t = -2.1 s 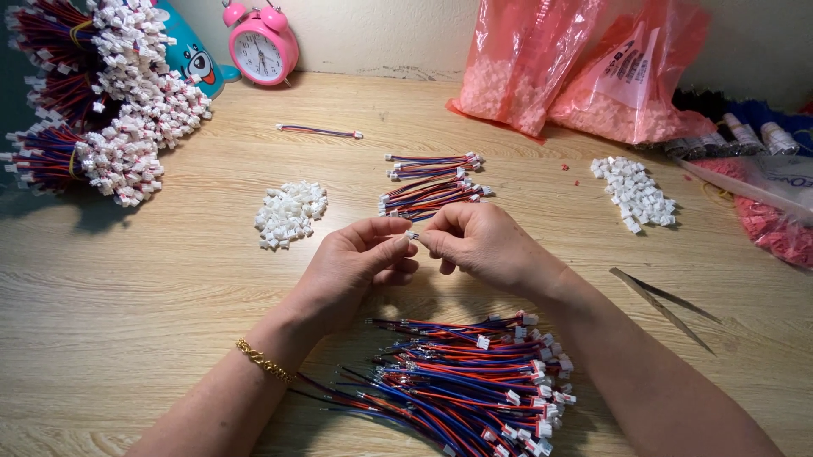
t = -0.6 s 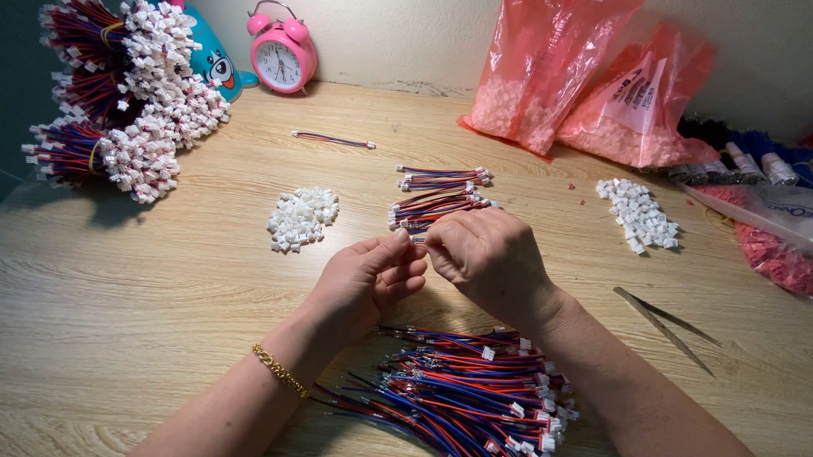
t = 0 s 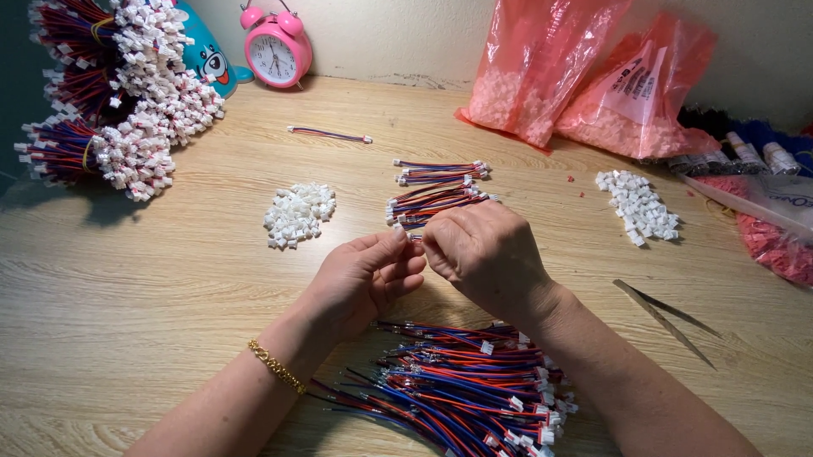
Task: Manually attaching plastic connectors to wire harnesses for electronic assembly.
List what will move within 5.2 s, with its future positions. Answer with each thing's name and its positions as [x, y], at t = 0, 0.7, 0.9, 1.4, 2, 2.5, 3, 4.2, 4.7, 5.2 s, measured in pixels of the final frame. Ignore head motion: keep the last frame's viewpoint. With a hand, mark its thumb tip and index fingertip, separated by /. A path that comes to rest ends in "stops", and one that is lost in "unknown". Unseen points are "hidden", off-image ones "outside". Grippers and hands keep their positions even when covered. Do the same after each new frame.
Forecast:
red, blue and black wire harness: [419, 236] [421, 243] [421, 243] [420, 243] [417, 242] [415, 244] [418, 246] [429, 250] stops
small white plastic connector: [408, 235] [410, 241] [410, 241] [410, 241] [409, 240] [410, 240] [415, 244] [423, 245] [422, 247] [418, 241]
left hand: [402, 230]/[411, 244] [407, 234]/[408, 244] [407, 235]/[407, 246] [406, 235]/[407, 246] [404, 234]/[406, 242] [404, 235]/[406, 236] [407, 235]/[406, 232] [418, 241]/[420, 236] [421, 246]/[422, 243] [412, 234]/[418, 231]
right hand: [426, 232]/[433, 242] [430, 243]/[436, 249] [431, 246]/[438, 251] [425, 243]/[438, 252] [421, 238]/[434, 245] [420, 239]/[440, 246] [426, 237]/[444, 247] [435, 256]/[432, 262] [424, 248]/[428, 259] [431, 250]/[428, 257]

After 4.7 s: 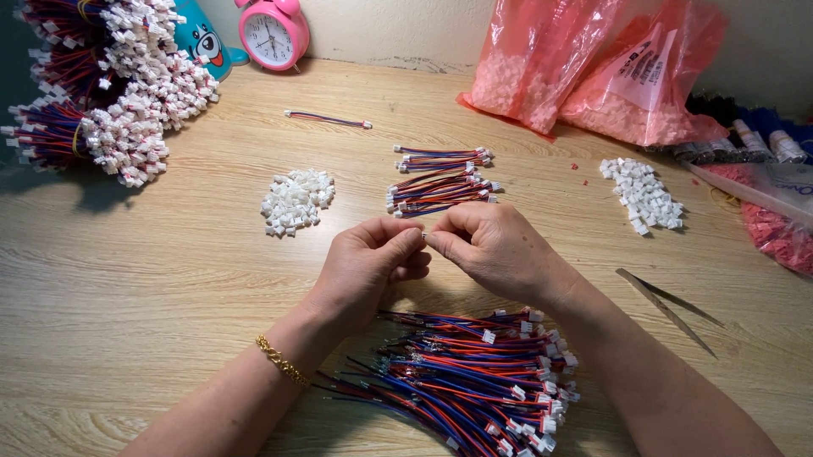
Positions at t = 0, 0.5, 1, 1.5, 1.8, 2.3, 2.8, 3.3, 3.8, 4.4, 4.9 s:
red, blue and black wire harness: [428, 235] [430, 230] [427, 222] [432, 213] stops
small white plastic connector: [423, 234] [419, 227] [418, 219] [397, 218] stops
red, blue and black wire harness: hidden hidden hidden hidden [462, 321] [463, 250] [446, 236] [453, 225] [421, 237] [426, 230] [425, 230]
left hand: [422, 232]/[423, 230] [413, 220]/[420, 218] [416, 215]/[416, 211] [393, 218]/[397, 196] [445, 278]/[453, 274] [450, 245]/[456, 235] [444, 242]/[447, 241] [406, 235]/[409, 236] [412, 234]/[413, 235] [409, 229]/[410, 234] [410, 227]/[410, 230]
right hand: [426, 234]/[429, 245] [433, 236]/[430, 244] [432, 224]/[431, 230] [481, 357]/[485, 346] [468, 328]/[478, 328] [467, 244]/[468, 255] [445, 241]/[443, 233] [494, 214]/[496, 212] [429, 239]/[427, 247] [437, 234]/[440, 244] [437, 234]/[440, 244]

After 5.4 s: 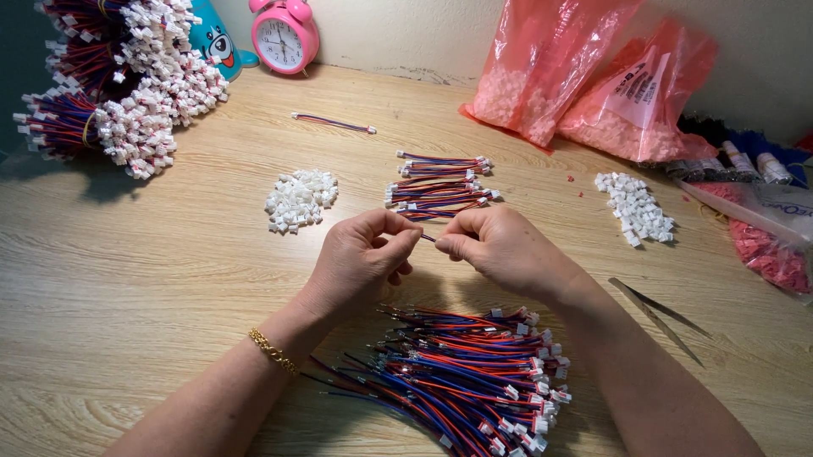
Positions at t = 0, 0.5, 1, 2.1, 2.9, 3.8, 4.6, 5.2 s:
red, blue and black wire harness: [429, 239] [424, 226] [425, 229] [417, 226] [433, 229] [422, 241] stops
left hand: [416, 237]/[415, 233] [414, 227]/[413, 224] [413, 231]/[413, 233] [409, 225]/[413, 232] [323, 217]/[315, 218] [394, 231]/[398, 220] [402, 243]/[407, 231] [404, 241]/[410, 231]
right hand: [441, 242]/[441, 252] [430, 227]/[425, 227] [435, 230]/[429, 230] [427, 230]/[420, 230] [440, 231]/[436, 235] [428, 241]/[429, 253] stops

